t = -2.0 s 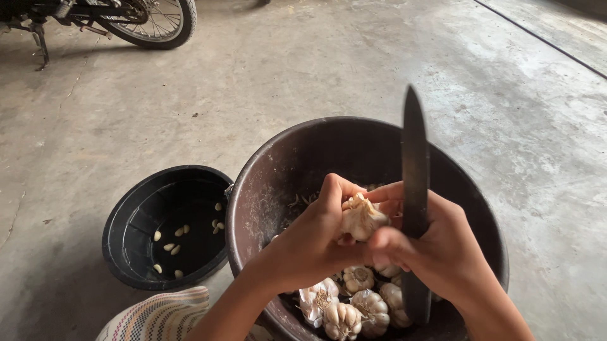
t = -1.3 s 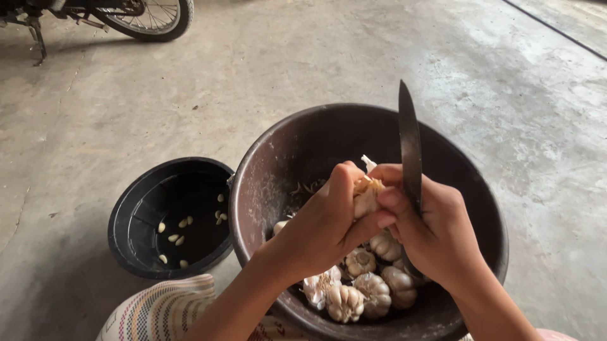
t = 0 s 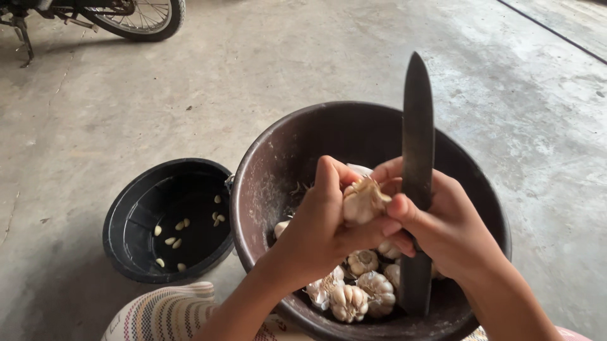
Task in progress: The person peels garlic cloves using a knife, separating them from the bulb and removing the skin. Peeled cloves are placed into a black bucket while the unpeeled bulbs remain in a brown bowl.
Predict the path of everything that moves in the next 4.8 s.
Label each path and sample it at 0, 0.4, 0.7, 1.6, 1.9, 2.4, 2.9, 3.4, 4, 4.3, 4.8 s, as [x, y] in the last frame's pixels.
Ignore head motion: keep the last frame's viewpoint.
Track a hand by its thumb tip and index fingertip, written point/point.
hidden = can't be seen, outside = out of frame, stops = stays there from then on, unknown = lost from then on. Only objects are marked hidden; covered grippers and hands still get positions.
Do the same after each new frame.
large dark kitchen knife: [416, 185] [418, 183] [408, 196] [415, 194] [419, 195] [412, 198] [413, 194] [411, 196] [401, 187] [379, 191] [382, 190]
garlic bulb: [363, 202] [364, 207] [359, 201] [363, 187] [340, 183] hidden hidden hidden hidden hidden hidden
garlic clove: hidden hidden hidden hidden [381, 178] [386, 194] [387, 186] [387, 180] [336, 151] [348, 163] [350, 162]
garlic clove: hidden hidden hidden hidden hidden hidden [351, 161] [343, 189] hidden hidden hidden
left hand: [394, 216]/[359, 187] [377, 241]/[352, 186] [378, 228]/[350, 185] [382, 203]/[354, 169] [368, 202]/[339, 172] [381, 199]/[388, 181] [347, 155]/[343, 151] [389, 205]/[384, 175] [344, 159]/[329, 141] [356, 173]/[346, 156] [352, 175]/[351, 158]
right hand: [394, 199]/[370, 185] [371, 225]/[365, 181] [376, 204]/[368, 176] [392, 169]/[376, 180] [395, 166]/[380, 180] [392, 171]/[382, 198] [396, 171]/[384, 194] [392, 166]/[378, 188] [417, 160]/[394, 165] [390, 185]/[359, 164] [395, 183]/[357, 168]

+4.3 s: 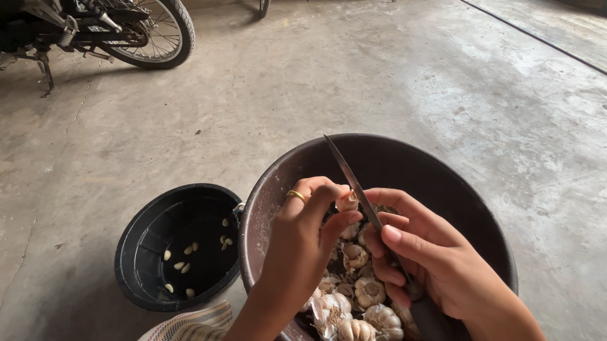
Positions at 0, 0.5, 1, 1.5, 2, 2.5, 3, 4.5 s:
large dark kitchen knife: [379, 229] [382, 229] [387, 225] [411, 213] [373, 232] [375, 226] [385, 224] [377, 229]
garlic clove: [348, 201] [349, 200] [352, 199] [305, 177] [349, 202] [348, 203] [352, 200] [347, 205]
left hand: [356, 211]/[345, 194] [353, 212]/[351, 196] [357, 212]/[352, 197] [285, 167]/[313, 178] [343, 198]/[354, 196] [341, 200]/[353, 198] [344, 192]/[357, 186] [361, 218]/[355, 187]
right hand: [389, 224]/[359, 201] [394, 224]/[357, 205] [402, 224]/[362, 199] [421, 200]/[392, 176] [380, 235]/[355, 199] [375, 229]/[352, 192] [402, 223]/[358, 193] [391, 225]/[358, 207]

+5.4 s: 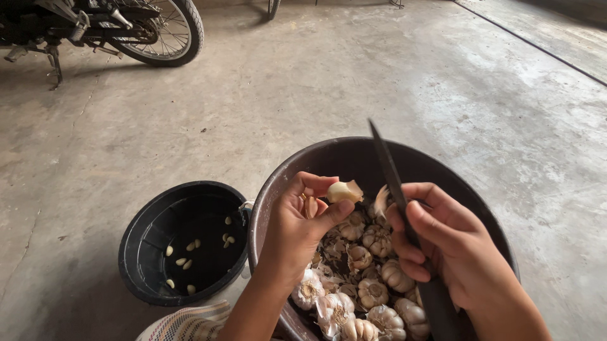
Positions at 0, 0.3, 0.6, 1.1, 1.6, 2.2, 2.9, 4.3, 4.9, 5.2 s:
large dark kitchen knife: [406, 220] [389, 226] [364, 248] [349, 256] [358, 279] [387, 227] [392, 224] [395, 225] [389, 225] [382, 229]
garlic clove: [343, 192] [343, 193] [341, 194] [345, 192] [342, 193] [353, 196] [357, 200] [349, 194] [354, 199] [353, 198]
garlic clove: [310, 207] [310, 207] [309, 208] [317, 209] [320, 211] [323, 213] [325, 212] hidden hidden hidden
left hand: [352, 202]/[341, 185] [354, 204]/[339, 191] [354, 201]/[339, 192] [359, 196]/[344, 190] [351, 191]/[341, 192] [359, 204]/[349, 188] [363, 209]/[351, 198] [344, 192]/[347, 189] [352, 200]/[341, 204] [351, 198]/[342, 205]
right hand: [415, 205]/[394, 195] [402, 223]/[381, 199] [381, 252]/[359, 210] [371, 264]/[359, 222] [372, 282]/[335, 243] [401, 231]/[380, 170] [402, 225]/[374, 199] [403, 213]/[387, 206] [398, 221]/[369, 202] [393, 230]/[365, 202]

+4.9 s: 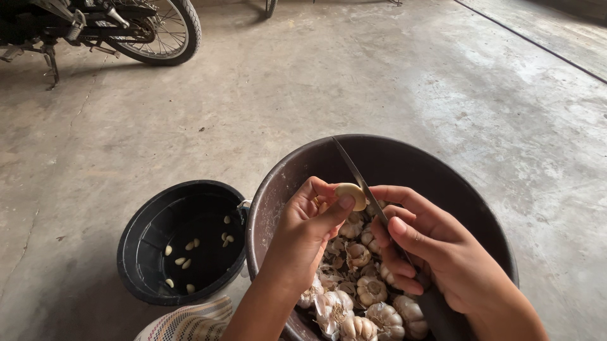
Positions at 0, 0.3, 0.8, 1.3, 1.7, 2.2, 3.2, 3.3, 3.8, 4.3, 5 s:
large dark kitchen knife: [386, 222] [379, 226] [385, 221] [392, 216] [376, 226] [379, 224] [384, 221] [387, 220] [386, 221] [382, 237] [381, 227]
garlic clove: [351, 196] [350, 195] [349, 193] [347, 191] [350, 194] [349, 193] [353, 191] [353, 189] [339, 192] [353, 206] [352, 209]
left hand: [349, 197]/[338, 202] [348, 196]/[339, 202] [346, 192]/[346, 194] [352, 195]/[355, 182] [356, 200]/[346, 192] [351, 200]/[345, 195] [352, 197]/[346, 189] [354, 195]/[346, 186] [337, 188]/[338, 183] [362, 218]/[349, 198] [339, 191]/[346, 190]
right hand: [394, 217]/[365, 199] [390, 226]/[362, 199] [396, 217]/[367, 198] [401, 210]/[372, 187] [384, 229]/[362, 199] [380, 221]/[355, 191] [391, 222]/[368, 195] [396, 215]/[370, 189] [394, 218]/[377, 210] [391, 236]/[356, 204] [392, 230]/[366, 193]

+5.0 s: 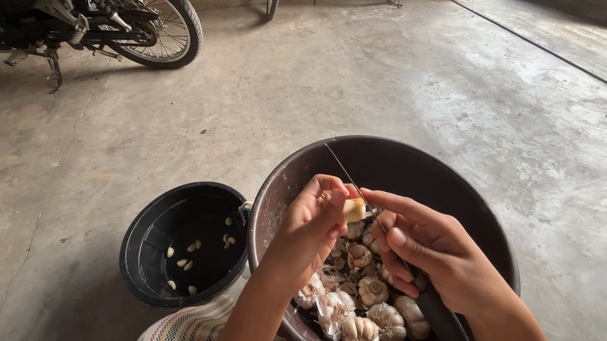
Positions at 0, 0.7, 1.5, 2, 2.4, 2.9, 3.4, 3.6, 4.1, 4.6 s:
large dark kitchen knife: [382, 227] [392, 219] [406, 206] [396, 216] [385, 221] [386, 220] [378, 224] [386, 219] [401, 225] [400, 223]
garlic clove: [353, 209] [367, 211] [354, 205] [347, 198] [349, 199] [357, 199] [354, 200] [354, 203] [208, 185] [203, 200]
left hand: [340, 192]/[346, 191] [358, 204]/[367, 208] [351, 193]/[365, 189] [351, 193]/[348, 186] [360, 200]/[359, 195] [355, 195]/[363, 201] [351, 194]/[360, 205] [350, 193]/[367, 200] [222, 182]/[205, 180] [307, 196]/[300, 173]
right hand: [393, 230]/[367, 194] [403, 221]/[377, 183] [412, 200]/[395, 164] [396, 203]/[391, 201] [388, 216]/[375, 181] [392, 216]/[363, 199] [386, 220]/[362, 199] [396, 214]/[371, 197] [399, 207]/[383, 176] [400, 209]/[377, 183]

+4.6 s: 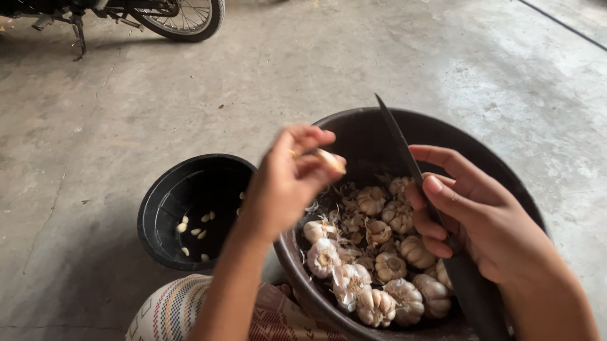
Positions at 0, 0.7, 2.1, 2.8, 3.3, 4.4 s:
large dark kitchen knife: [427, 197] [413, 198] [415, 203] [415, 200] [430, 193] [403, 199]
garlic clove: [228, 159] [220, 180] stops
garlic clove: [331, 163] [377, 170] [379, 172] [377, 170] [359, 158] [376, 166]
left hand: [331, 164]/[325, 141] [376, 180]/[382, 168] [376, 178]/[383, 163] [385, 184]/[385, 161] [360, 163]/[357, 150] [379, 178]/[377, 168]
right hand: [429, 181]/[404, 156] [424, 195]/[393, 177] [430, 193]/[394, 173] [433, 195]/[390, 173] [441, 178]/[412, 159] [414, 201]/[384, 166]

